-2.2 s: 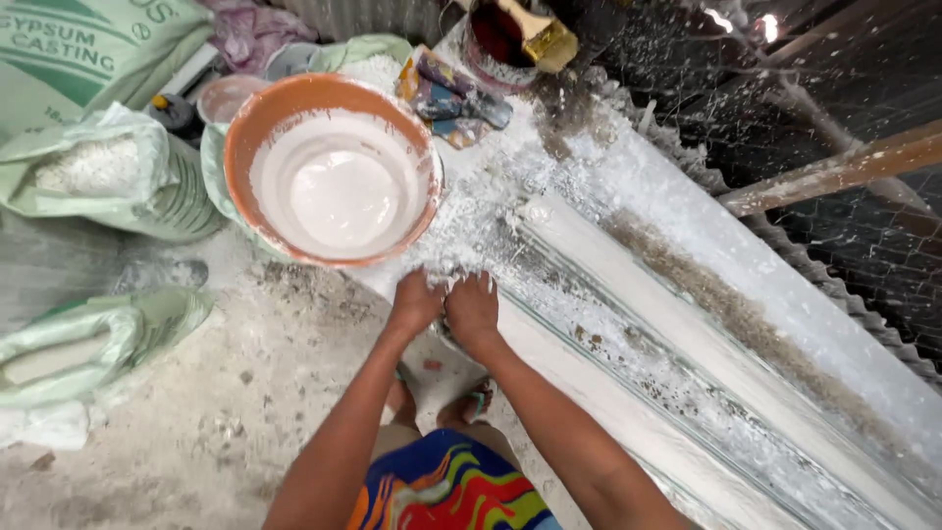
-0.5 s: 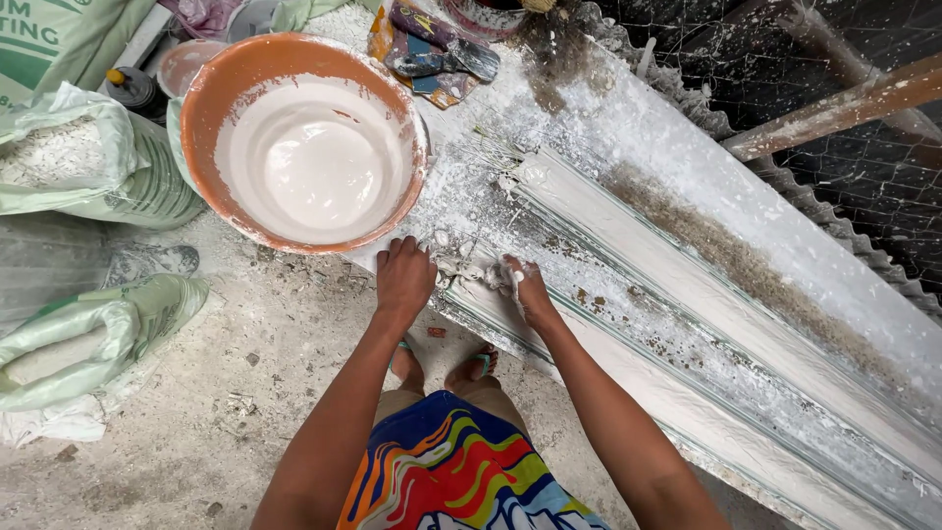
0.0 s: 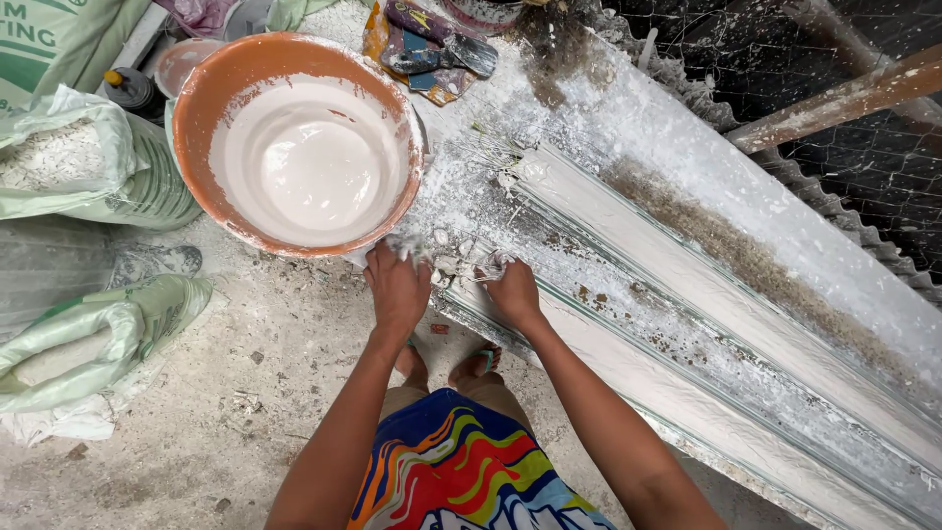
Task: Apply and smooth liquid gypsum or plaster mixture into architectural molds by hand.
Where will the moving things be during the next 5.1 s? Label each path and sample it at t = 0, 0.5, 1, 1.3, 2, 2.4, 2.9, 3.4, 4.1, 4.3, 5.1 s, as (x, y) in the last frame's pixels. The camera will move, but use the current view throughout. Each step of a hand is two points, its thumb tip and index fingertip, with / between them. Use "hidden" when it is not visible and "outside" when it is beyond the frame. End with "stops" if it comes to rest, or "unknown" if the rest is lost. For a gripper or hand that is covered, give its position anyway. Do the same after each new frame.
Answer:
left hand: (423, 263)/(413, 252) (443, 307)/(438, 306) (474, 304)/(458, 301) (477, 306)/(463, 290) (473, 248)/(462, 234) (486, 241)/(474, 242) (488, 287)/(489, 284) (495, 318)/(480, 311) (480, 307)/(477, 283) (478, 317)/(467, 301) (542, 358)/(539, 322)
right hand: (474, 272)/(494, 274) (484, 280)/(492, 271) (503, 291)/(512, 284) (593, 339)/(601, 318) (489, 227)/(487, 210) (493, 234)/(488, 220) (541, 249)/(543, 238) (606, 347)/(613, 345) (477, 292)/(500, 265) (504, 312)/(527, 287) (618, 392)/(637, 353)

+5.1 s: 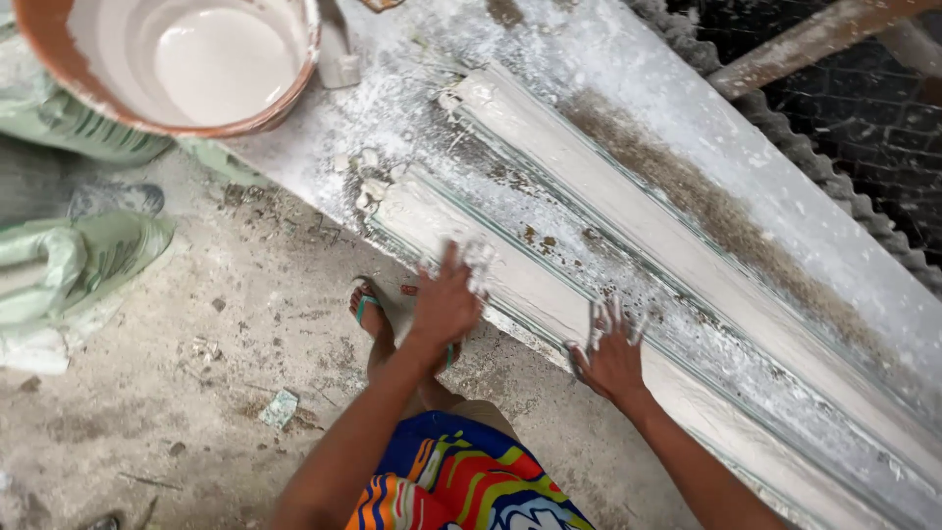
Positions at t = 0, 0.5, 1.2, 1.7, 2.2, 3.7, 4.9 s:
left hand: (484, 288)/(485, 251) (385, 343)/(371, 326) (417, 307)/(404, 311) (405, 247)/(391, 242) (445, 269)/(425, 270) (458, 52)/(454, 54) (447, 85)/(437, 89)
right hand: (573, 340)/(598, 302) (379, 222)/(381, 187) (490, 163)/(475, 170) (514, 238)/(497, 238) (508, 261)/(504, 253) (475, 73)/(478, 67) (467, 108)/(474, 99)

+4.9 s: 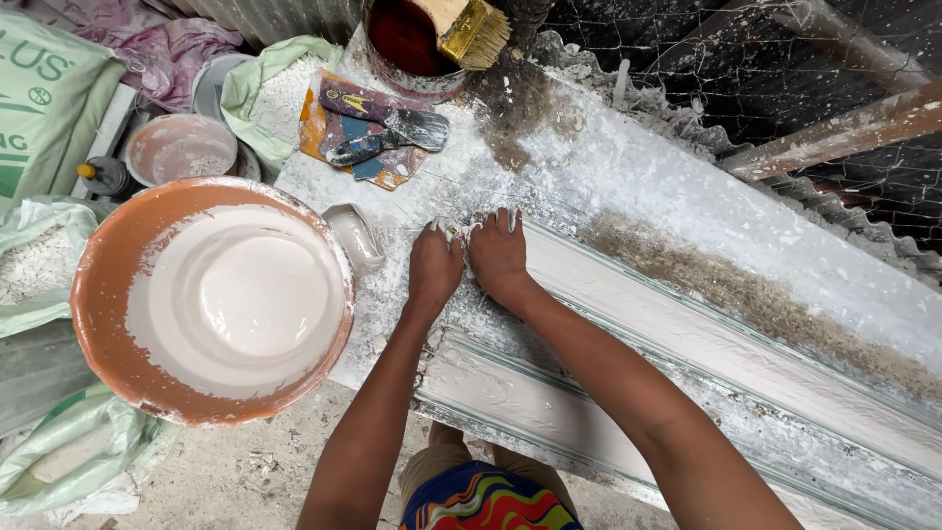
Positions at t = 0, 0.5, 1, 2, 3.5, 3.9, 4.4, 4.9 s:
left hand: (457, 239)/(446, 241) (453, 227)/(446, 233) (451, 246)/(446, 251) (511, 277)/(499, 268) (505, 274)/(498, 261) (516, 276)/(499, 271) (519, 280)/(515, 280) (457, 341)/(442, 300)
right hand: (480, 249)/(484, 235) (521, 227)/(518, 222) (509, 242)/(516, 233) (517, 249)/(540, 247) (501, 258)/(521, 234) (649, 324)/(674, 311) (553, 296)/(559, 247) (433, 213)/(425, 204)

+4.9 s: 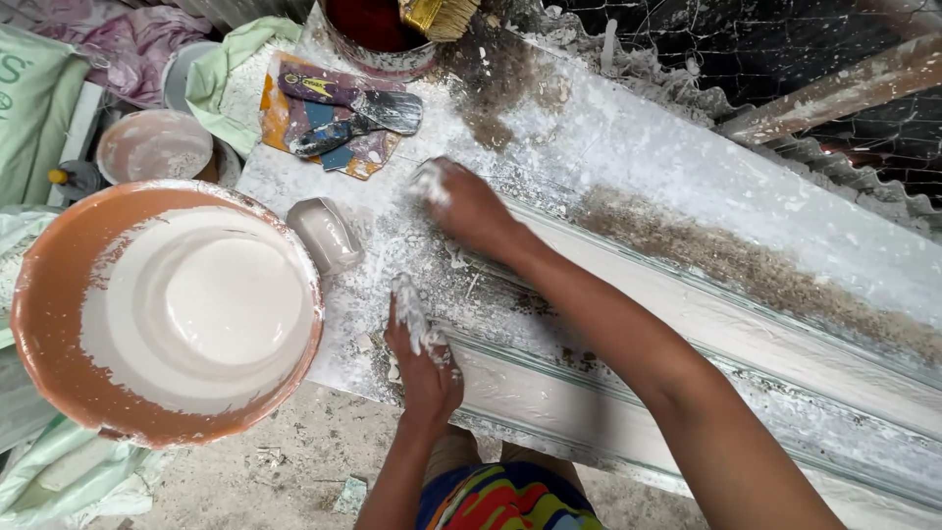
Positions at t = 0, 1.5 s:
left hand: (438, 338)/(419, 296) (382, 434)/(368, 408)
right hand: (410, 205)/(402, 196) (703, 282)/(710, 259)

